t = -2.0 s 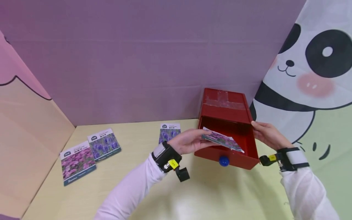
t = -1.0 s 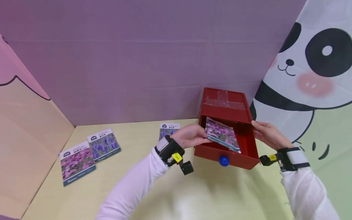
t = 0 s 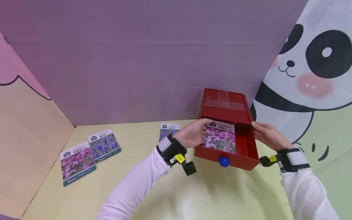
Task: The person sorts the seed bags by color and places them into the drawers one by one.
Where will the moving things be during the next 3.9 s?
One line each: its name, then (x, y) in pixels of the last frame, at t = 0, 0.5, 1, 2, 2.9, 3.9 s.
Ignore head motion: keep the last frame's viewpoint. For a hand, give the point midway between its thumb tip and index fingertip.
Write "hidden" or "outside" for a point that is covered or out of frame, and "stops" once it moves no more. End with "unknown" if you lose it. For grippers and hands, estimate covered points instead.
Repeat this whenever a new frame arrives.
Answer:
left hand: (213, 123) (207, 113) (192, 106) (173, 121) (142, 125) (106, 139)

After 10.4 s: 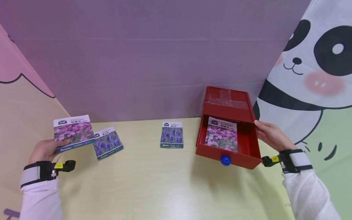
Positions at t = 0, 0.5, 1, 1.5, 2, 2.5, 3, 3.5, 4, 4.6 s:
pink flower seed packet: hidden (85, 121) (104, 113) (125, 104) (152, 106) (174, 108) (192, 114) (204, 121) (215, 128) (218, 137)

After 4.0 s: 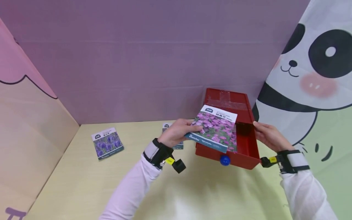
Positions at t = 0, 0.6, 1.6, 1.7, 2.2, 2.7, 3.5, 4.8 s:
pink flower seed packet: (215, 128) (218, 138) (220, 142) (221, 143) (221, 141) (223, 141) (223, 136) (221, 136)
left hand: (203, 128) (209, 134) (212, 141) (213, 141) (214, 136) (215, 134) (214, 131) (214, 120)

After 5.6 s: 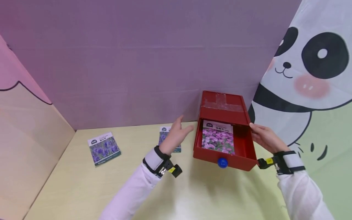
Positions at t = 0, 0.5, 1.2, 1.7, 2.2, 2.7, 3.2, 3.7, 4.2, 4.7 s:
red drawer with blue knob: (225, 147) (225, 147) (225, 147) (225, 147) (225, 147) (225, 147) (225, 146) (225, 142) (225, 139) (225, 135)
left hand: (189, 120) (184, 137) (189, 157) (201, 163) (215, 164) (220, 162) (222, 159) (222, 152) (222, 147) (221, 142)

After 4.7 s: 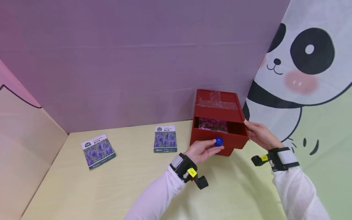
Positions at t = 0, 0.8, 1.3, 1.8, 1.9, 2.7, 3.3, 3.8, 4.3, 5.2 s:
left hand: (217, 140) (217, 134) (216, 130) (216, 127) (215, 127) (216, 126) (216, 129) (212, 132) (209, 139) (213, 138)

